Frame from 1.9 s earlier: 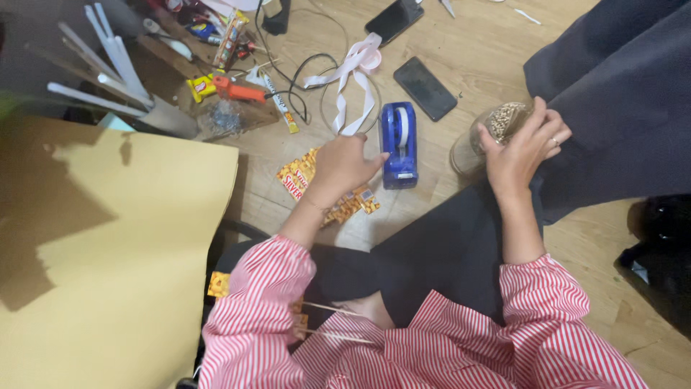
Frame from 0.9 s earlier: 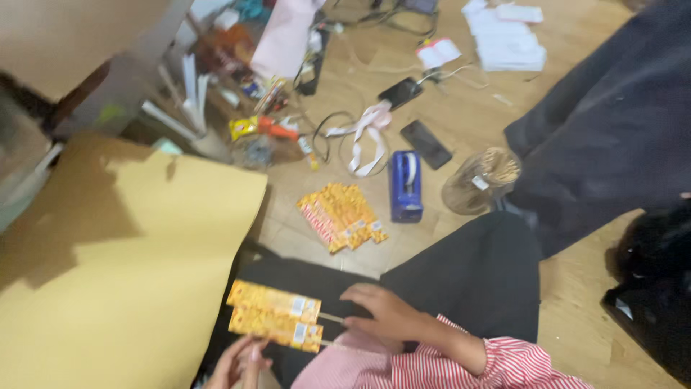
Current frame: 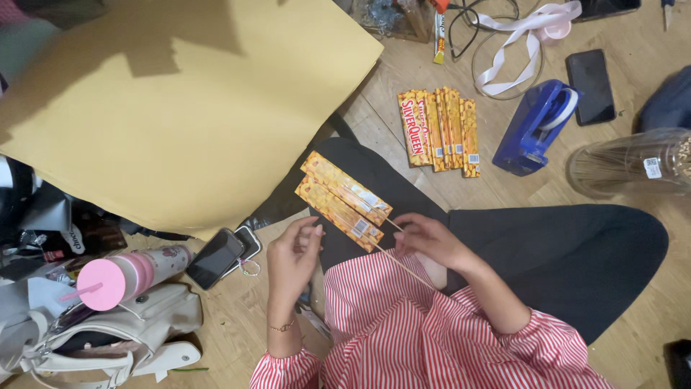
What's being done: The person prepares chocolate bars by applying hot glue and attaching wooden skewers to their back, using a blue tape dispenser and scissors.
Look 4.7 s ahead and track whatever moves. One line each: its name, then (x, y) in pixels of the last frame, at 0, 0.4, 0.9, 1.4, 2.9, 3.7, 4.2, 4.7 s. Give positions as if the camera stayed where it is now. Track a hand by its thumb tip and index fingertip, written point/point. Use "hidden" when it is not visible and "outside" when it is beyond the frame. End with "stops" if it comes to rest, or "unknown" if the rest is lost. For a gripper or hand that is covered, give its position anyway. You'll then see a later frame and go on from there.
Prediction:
yellow chocolate bar with skewer: (347, 188) (345, 186) (405, 165) (503, 140) (510, 173) (507, 160) (505, 146) (505, 157)
left hand: (318, 236)/(317, 226) (322, 233)/(321, 222) (363, 202)/(351, 178) (464, 149)/(477, 120) (464, 165)/(488, 142) (481, 173)/(491, 146) (478, 162)/(486, 132) (484, 176)/(489, 147)
right hand: (401, 246)/(390, 232) (385, 215)/(376, 211) (436, 209)/(428, 200) (495, 211)/(488, 193) (544, 191)/(544, 190) (537, 147)/(538, 148) (528, 177)/(521, 177) (506, 207)/(504, 206)

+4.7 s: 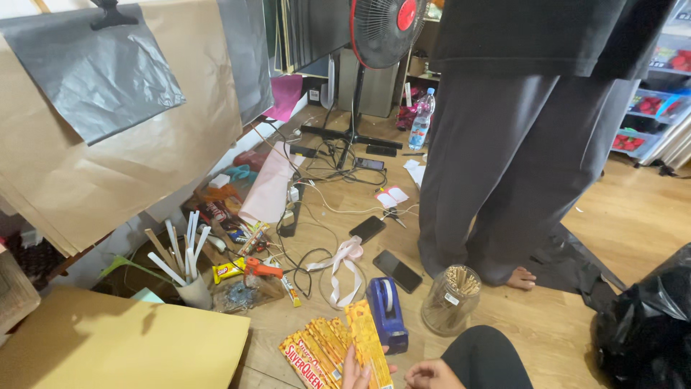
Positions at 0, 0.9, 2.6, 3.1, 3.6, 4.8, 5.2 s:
yellow chocolate bar with skewer: (368, 347) (319, 352) hidden (408, 341) (395, 344) stops
left hand: (368, 370)/(360, 345) (318, 375)/(300, 348) unknown
right hand: (408, 385)/(407, 385) (408, 377)/(408, 375) (428, 371)/(424, 334) (427, 372)/(424, 331) (418, 377)/(412, 338) stops

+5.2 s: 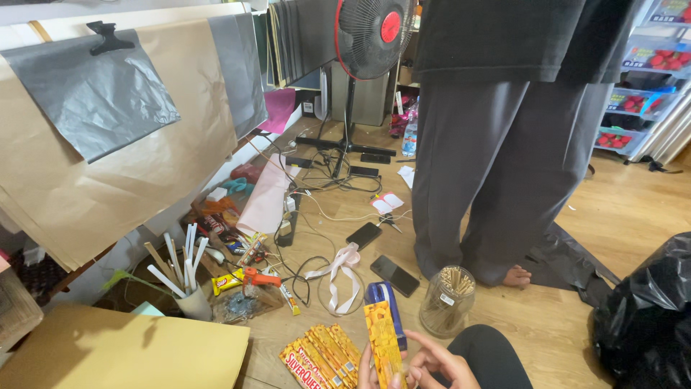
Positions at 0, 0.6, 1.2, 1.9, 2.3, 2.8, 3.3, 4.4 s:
yellow chocolate bar with skewer: (384, 346) (378, 359) (371, 359) (371, 359) (370, 361) (385, 346) (393, 348) (374, 366)
left hand: (402, 380)/(374, 348) outside/(367, 349) outside/(362, 351) (369, 374)/(363, 349) (367, 374)/(367, 351) (375, 379)/(375, 354) (377, 379)/(378, 354) (369, 382)/(372, 354)
right hand: (410, 374)/(405, 338) (416, 368)/(410, 328) (394, 381)/(386, 340) (389, 379)/(384, 340) (387, 385)/(385, 343) (392, 383)/(408, 367) (399, 386)/(420, 372) (423, 351)/(416, 337)

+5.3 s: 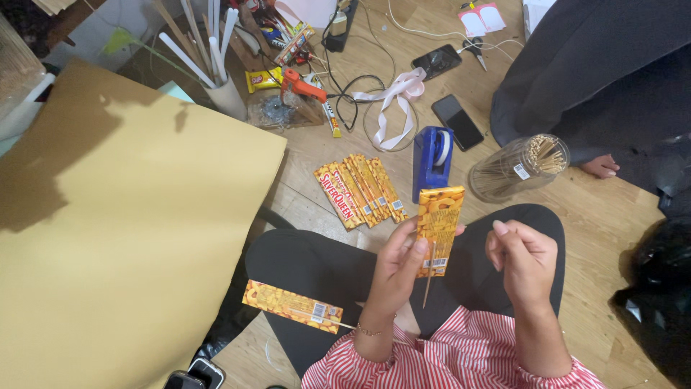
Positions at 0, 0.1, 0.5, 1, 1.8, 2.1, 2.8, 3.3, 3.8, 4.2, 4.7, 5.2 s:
yellow chocolate bar with skewer: (437, 231) (437, 231) (438, 232) (438, 232) (426, 227) (394, 215) (402, 212) (418, 217) (415, 212) (418, 213) (412, 203) (423, 211)
left hand: (427, 246)/(437, 215) (427, 246)/(437, 215) (429, 246)/(438, 216) (430, 246)/(436, 215) (415, 239)/(418, 210) (387, 226)/(386, 199) (393, 224)/(387, 201) (408, 225)/(403, 194) (400, 226)/(399, 196) (405, 230)/(397, 195) (413, 231)/(400, 191) (420, 236)/(407, 192)
right hand: (502, 227)/(492, 259) (502, 226)/(492, 258) (501, 225)/(490, 247) (501, 228)/(486, 221) (442, 244)/(458, 222) (457, 203)/(458, 197) (442, 202)/(441, 200) (451, 212)/(447, 214) (459, 244)/(457, 216) (469, 262)/(476, 206) (459, 268)/(467, 214) (466, 269)/(474, 216)

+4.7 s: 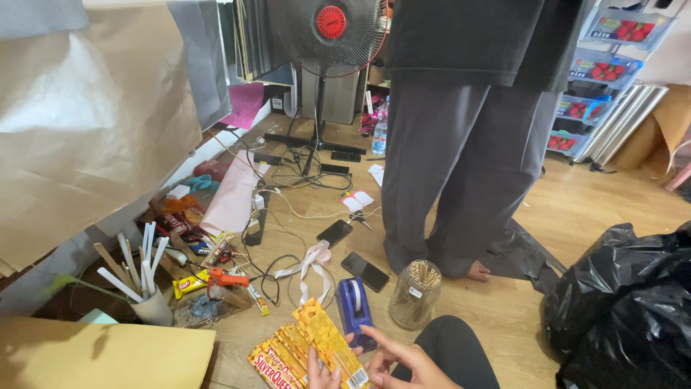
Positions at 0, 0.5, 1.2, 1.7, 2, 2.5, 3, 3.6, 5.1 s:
left hand: (338, 372)/(320, 340) (344, 373)/(325, 338) (337, 381)/(318, 345) outside/(312, 342) outside/(314, 346) outside/(316, 352) (340, 373)/(312, 346) (352, 386)/(329, 350) (328, 369)/(317, 336)
right hand: (373, 383)/(362, 333) (375, 380)/(365, 331) (379, 363)/(369, 316) (358, 386)/(336, 338) (354, 387)/(334, 338) (355, 382)/(337, 337) (343, 375)/(340, 330) outside/(355, 363) (369, 364)/(372, 365)

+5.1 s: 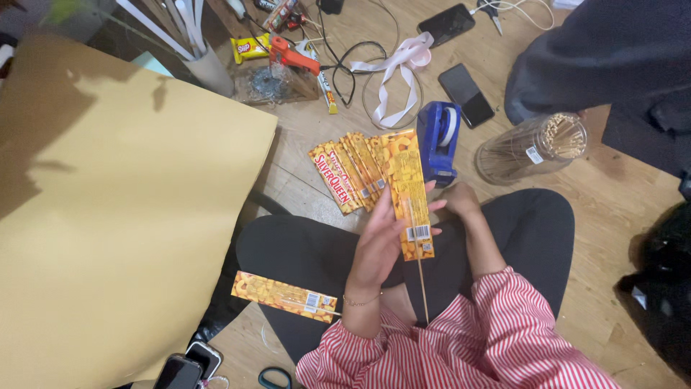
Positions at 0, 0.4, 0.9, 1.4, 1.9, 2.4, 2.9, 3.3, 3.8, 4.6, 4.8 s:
yellow chocolate bar with skewer: (408, 194) (403, 193) (410, 196) (412, 195) (412, 194) (372, 189) (384, 189) (404, 193) (431, 215) (437, 212) (438, 214)
left hand: (410, 229)/(403, 176) (402, 229)/(395, 174) (416, 246)/(398, 180) (420, 249)/(398, 181) (421, 248)/(396, 179) (395, 239)/(363, 172) (396, 252)/(379, 171) (413, 251)/(400, 177) (431, 259)/(428, 196) (427, 231)/(435, 200) (426, 232)/(442, 203)
right hand: (438, 200)/(439, 201) (456, 225)/(450, 219) (431, 257)/(435, 194) (430, 255)/(429, 199) (424, 249)/(438, 228) (456, 186)/(458, 180) (447, 185)/(447, 188) (451, 201)/(445, 196) (457, 238)/(448, 170) (442, 232)/(450, 162) (444, 231)/(470, 140)

